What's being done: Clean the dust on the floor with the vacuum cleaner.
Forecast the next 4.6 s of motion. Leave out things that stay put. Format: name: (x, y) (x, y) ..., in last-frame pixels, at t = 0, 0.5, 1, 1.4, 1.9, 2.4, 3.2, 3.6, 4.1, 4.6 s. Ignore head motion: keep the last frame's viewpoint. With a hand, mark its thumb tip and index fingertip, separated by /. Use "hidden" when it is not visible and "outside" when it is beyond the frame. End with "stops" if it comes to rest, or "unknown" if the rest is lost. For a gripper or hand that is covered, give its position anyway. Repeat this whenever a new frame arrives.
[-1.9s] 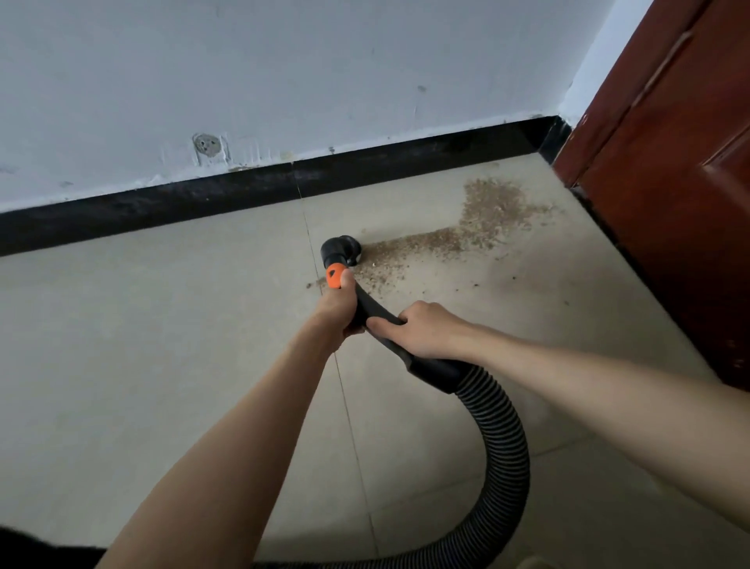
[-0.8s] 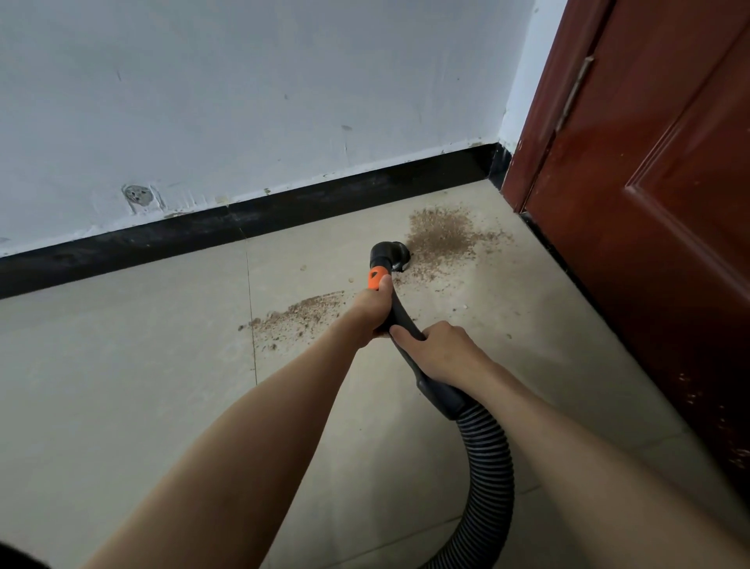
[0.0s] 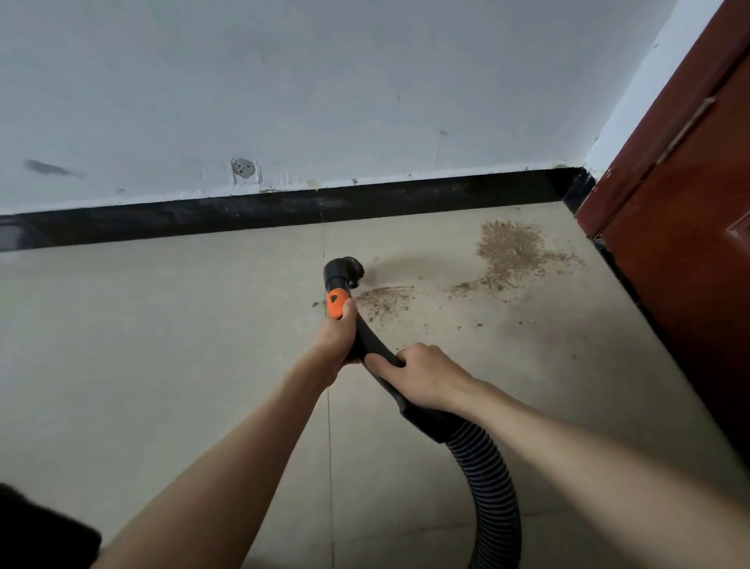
black vacuum hose with orange-collared handle and brush nozzle: (374, 345) (325, 367) (375, 375) (401, 361) (457, 361) (500, 343) (349, 380) (331, 410) (373, 404) (419, 390)
left hand: (352, 302)/(357, 319) (300, 330)/(309, 344) (352, 334)/(357, 351) (379, 322)/(386, 337) (438, 314)/(440, 336) (486, 294)/(484, 320) (324, 322)/(333, 343) (306, 359)/(317, 377) (353, 353)/(363, 371) (406, 332)/(411, 357)
right hand: (363, 353)/(398, 387) (308, 377)/(354, 404) (362, 385)/(401, 423) (389, 370)/(427, 404) (446, 367)/(480, 401) (490, 348)/(514, 385) (339, 393)/(369, 423) (316, 426)/(352, 454) (360, 418)/(394, 452) (405, 397)/(429, 438)

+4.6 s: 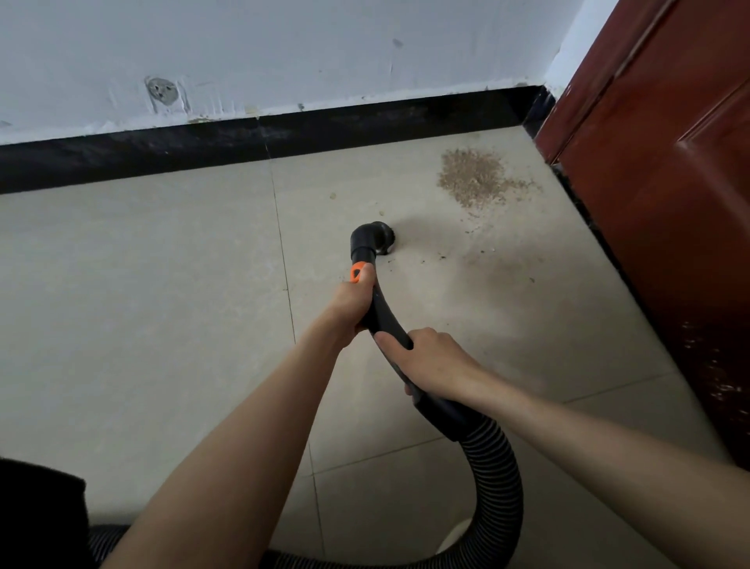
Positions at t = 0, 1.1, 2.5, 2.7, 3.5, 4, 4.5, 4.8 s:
black vacuum hose with orange-collared handle and brush nozzle: (387, 323) (454, 288) (338, 367) (360, 358) (382, 361) (445, 331) (496, 324) (524, 326)
left hand: (370, 267)/(378, 292) (452, 236)/(445, 259) (306, 313)/(317, 328) (329, 304)/(339, 320) (355, 304)/(366, 323) (426, 282)/(429, 299) (485, 272)/(480, 293) (518, 277)/(509, 300)
right hand: (373, 330)/(399, 366) (446, 290)/(452, 332) (325, 385)/(369, 418) (349, 376)/(388, 410) (372, 375)/(412, 419) (442, 342)/(475, 386) (491, 329)/(510, 372) (522, 331)/(536, 382)

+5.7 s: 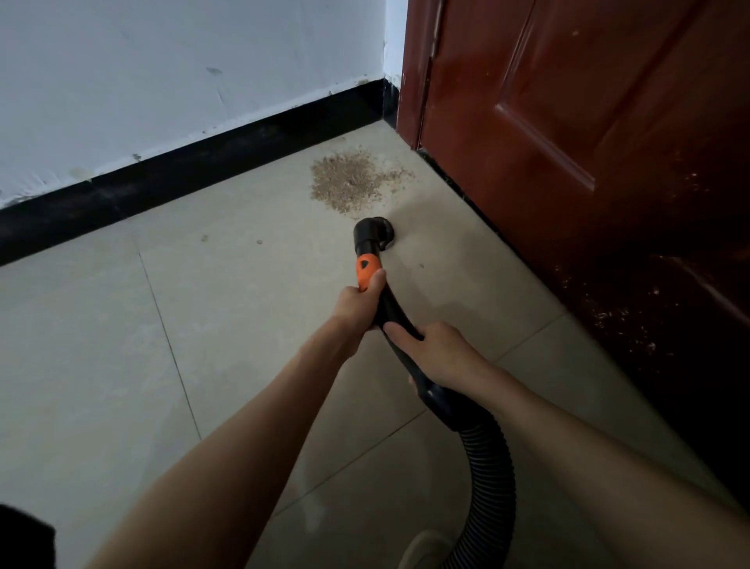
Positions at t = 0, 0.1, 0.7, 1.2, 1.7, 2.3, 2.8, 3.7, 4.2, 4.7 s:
black vacuum hose with orange-collared handle and brush nozzle: (394, 313) (374, 315) (334, 295) (285, 187) (310, 254) (326, 215) (353, 217) (362, 195) (347, 208) (353, 244)
left hand: (382, 271)/(380, 296) (361, 271)/(363, 297) (306, 226)/(314, 257) (251, 120)/(262, 156) (279, 214)/(297, 242) (294, 173)/(303, 201) (329, 170)/(329, 194) (365, 146)/(365, 162) (367, 152)/(356, 161) (388, 191)/(369, 194)
right hand: (385, 321)/(403, 360) (363, 322)/(387, 358) (340, 312)/(362, 324) (276, 192)/(308, 210) (308, 261)/(336, 266) (328, 220)/(352, 228) (354, 220)/(377, 229) (353, 198)/(360, 210) (382, 194)/(374, 209) (380, 164)/(386, 181)

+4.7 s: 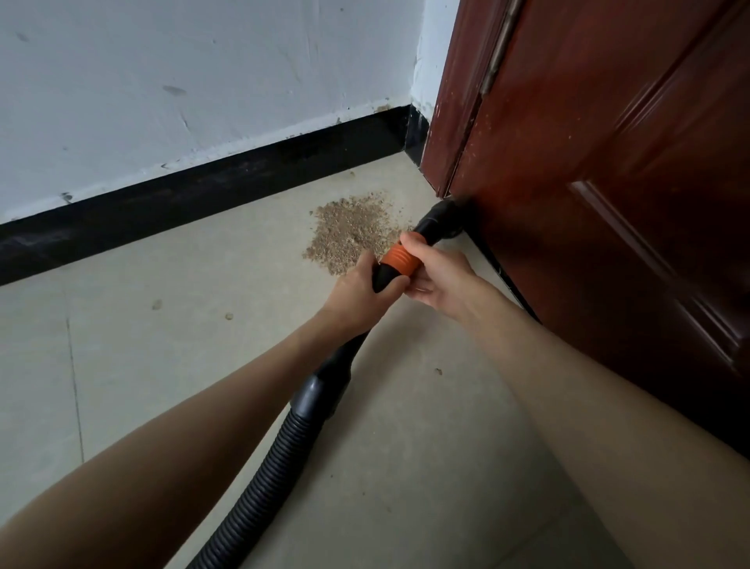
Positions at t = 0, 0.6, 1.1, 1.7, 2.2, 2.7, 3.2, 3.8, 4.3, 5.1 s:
black vacuum hose with orange-collared handle and brush nozzle: (350, 343) (361, 386) (330, 386) (314, 353) (315, 362) (349, 401) (321, 393) (316, 332) (373, 363) (366, 483)
left hand: (404, 277)/(378, 276) (418, 321)/(396, 335) (391, 325)/(369, 335) (367, 279)/(350, 293) (373, 284)/(354, 297) (418, 323)/(394, 334) (377, 307)/(353, 324) (358, 250)/(341, 268) (428, 285)/(407, 301) (442, 400)/(413, 418)
right hand: (396, 236)/(402, 251) (426, 275)/(418, 281) (407, 278)/(395, 286) (384, 235)/(371, 250) (389, 240)/(375, 252) (434, 276)/(418, 287) (385, 259)/(374, 274) (363, 210)/(364, 228) (436, 244)/(426, 255) (448, 342)/(434, 349)

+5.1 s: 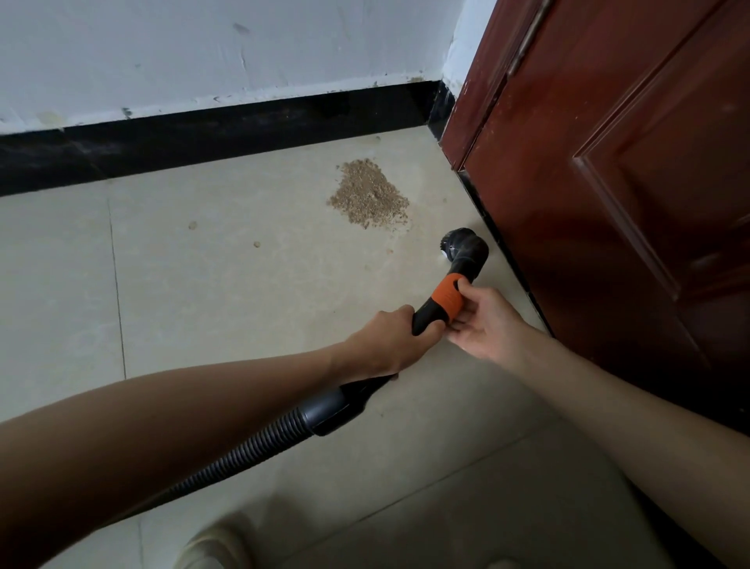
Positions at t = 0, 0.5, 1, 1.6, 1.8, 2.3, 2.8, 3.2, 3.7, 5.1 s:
black vacuum hose with orange-collared handle and brush nozzle: (368, 386) (345, 359) (337, 338) (320, 302) (320, 294) (350, 337) (326, 398) (313, 365) (313, 343) (338, 349)
left hand: (442, 321)/(415, 335) (407, 288)/(380, 307) (397, 258)/(371, 276) (365, 216)/(345, 236) (362, 211)/(344, 232) (412, 262)/(385, 275) (400, 317)/(372, 332) (381, 284)/(352, 299) (366, 257)/(341, 274) (405, 277)/(379, 290)
right hand: (450, 282)/(437, 290) (416, 256)/(410, 266) (404, 226)/(393, 238) (367, 186)/(362, 200) (365, 183)/(361, 198) (422, 229)/(408, 238) (412, 277)/(398, 285) (390, 248)/(379, 256) (372, 221)/(362, 233) (416, 243)/(405, 254)

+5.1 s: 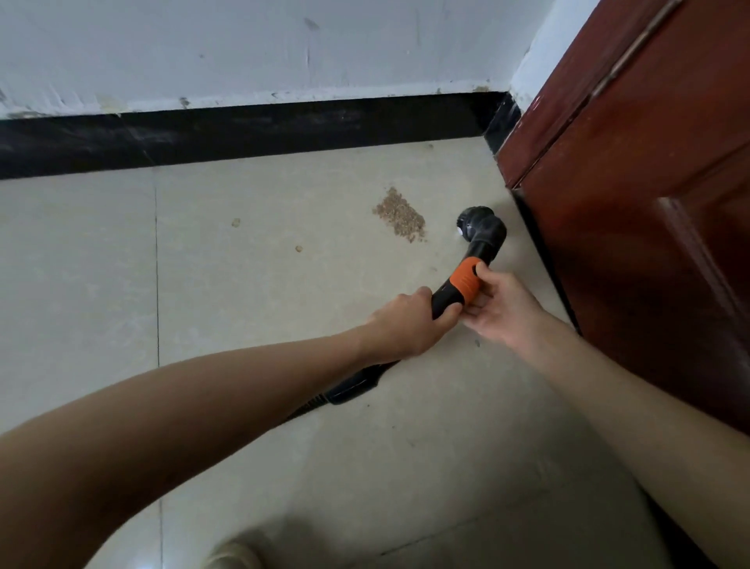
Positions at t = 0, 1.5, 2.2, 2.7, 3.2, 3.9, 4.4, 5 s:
black vacuum hose with orange-collared handle and brush nozzle: (375, 371) (333, 365) (319, 349) (390, 382) (365, 440) (319, 403) (314, 380) (349, 397)
left hand: (455, 305)/(424, 314) (395, 282)/(373, 304) (381, 264)/(356, 285) (468, 310)/(438, 329) (436, 352)/(411, 378) (384, 308)/(361, 335) (370, 284)/(350, 311) (410, 302)/(389, 329)
right hand: (468, 268)/(455, 279) (401, 245)/(396, 255) (386, 226)/(376, 239) (473, 271)/(459, 283) (440, 303)/(426, 319) (389, 262)/(376, 279) (372, 240)/(363, 259) (413, 255)/(403, 274)

